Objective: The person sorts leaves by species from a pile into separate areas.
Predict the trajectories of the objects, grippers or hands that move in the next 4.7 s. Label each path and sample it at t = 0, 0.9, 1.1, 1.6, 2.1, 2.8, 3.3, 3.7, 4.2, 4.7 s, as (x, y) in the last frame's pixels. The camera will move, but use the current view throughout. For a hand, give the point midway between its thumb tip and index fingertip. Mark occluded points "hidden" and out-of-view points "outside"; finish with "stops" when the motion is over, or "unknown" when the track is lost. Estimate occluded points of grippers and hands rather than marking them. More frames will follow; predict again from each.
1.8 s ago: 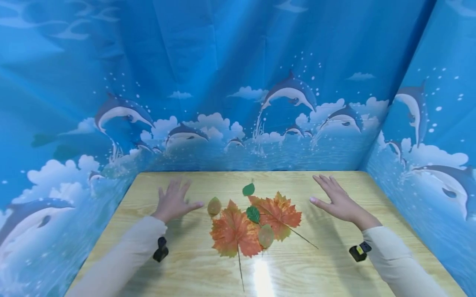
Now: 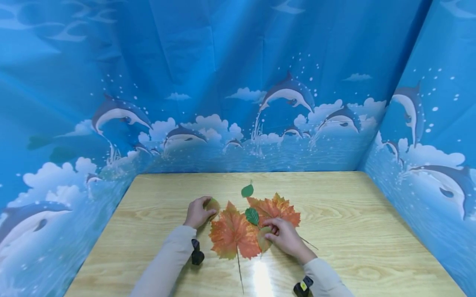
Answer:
small yellow-brown leaf: (213, 207) (213, 209) (213, 209) (205, 208) (177, 211) (159, 224) (162, 226) stops
small yellow-brown leaf: (264, 238) (264, 239) (264, 239) (264, 239) (264, 239) (264, 239) (264, 239) (264, 239) (230, 216) (184, 216)
left hand: (213, 204) (212, 203) (211, 203) (202, 201) (173, 204) (152, 221) (154, 223) stops
right hand: (263, 231) (264, 234) (265, 235) (265, 235) (266, 236) (266, 236) (267, 236) (266, 234) (235, 213) (192, 214)

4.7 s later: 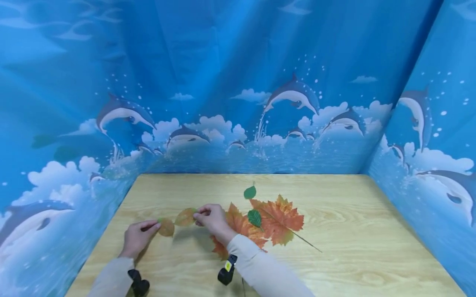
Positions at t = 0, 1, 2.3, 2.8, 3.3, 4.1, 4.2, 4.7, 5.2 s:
small yellow-brown leaf: (186, 217) (176, 227) (176, 225) (181, 225) stops
right hand: (195, 215) (183, 225) (184, 224) (187, 223) (190, 222) (229, 201) (238, 201) (260, 210) (257, 216)

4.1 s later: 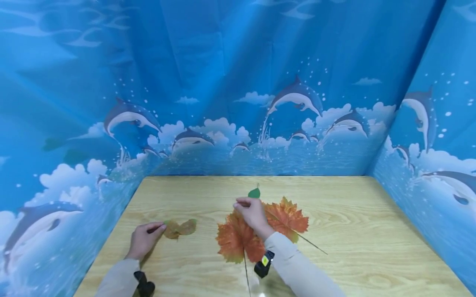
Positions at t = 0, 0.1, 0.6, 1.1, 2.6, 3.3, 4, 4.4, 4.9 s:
left hand: (163, 225) (163, 224) (163, 225) (162, 226) (162, 220) (199, 181) (246, 188) (250, 195) (251, 196)
right hand: (234, 203) (243, 203) (264, 212) (262, 218) stops

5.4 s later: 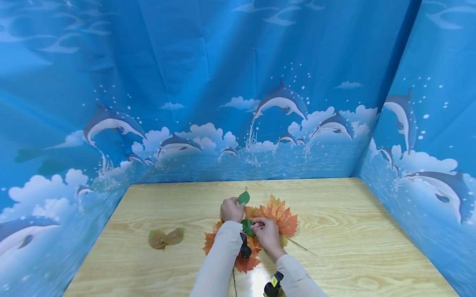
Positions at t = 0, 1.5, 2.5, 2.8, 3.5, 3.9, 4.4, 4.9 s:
small green leaf: (248, 227) (247, 227) (247, 228) (247, 228) (252, 217) (285, 203) (328, 218) (332, 224)
right hand: (251, 225) (251, 225) (251, 225) (251, 225) (257, 214) (291, 202) (333, 218) (339, 227)

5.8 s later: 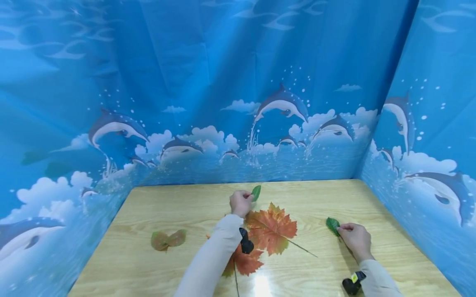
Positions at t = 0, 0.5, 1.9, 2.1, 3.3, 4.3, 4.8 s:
small green leaf with stalk: (256, 193) (304, 207) (326, 233) stops
left hand: (253, 196) (301, 210) (326, 238) (326, 239) (328, 235) (243, 244) (230, 263)

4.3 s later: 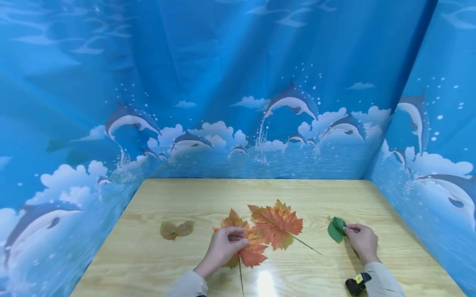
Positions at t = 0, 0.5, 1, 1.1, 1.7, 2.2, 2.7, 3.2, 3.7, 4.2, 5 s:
left hand: (248, 237) (235, 255) (243, 268) (243, 268) (241, 267) (241, 267) (241, 267) (244, 272) (240, 273) (237, 274) (234, 274)
right hand: (346, 228) (346, 228) (346, 228) (346, 228) (349, 225) (323, 224) (299, 242) stops

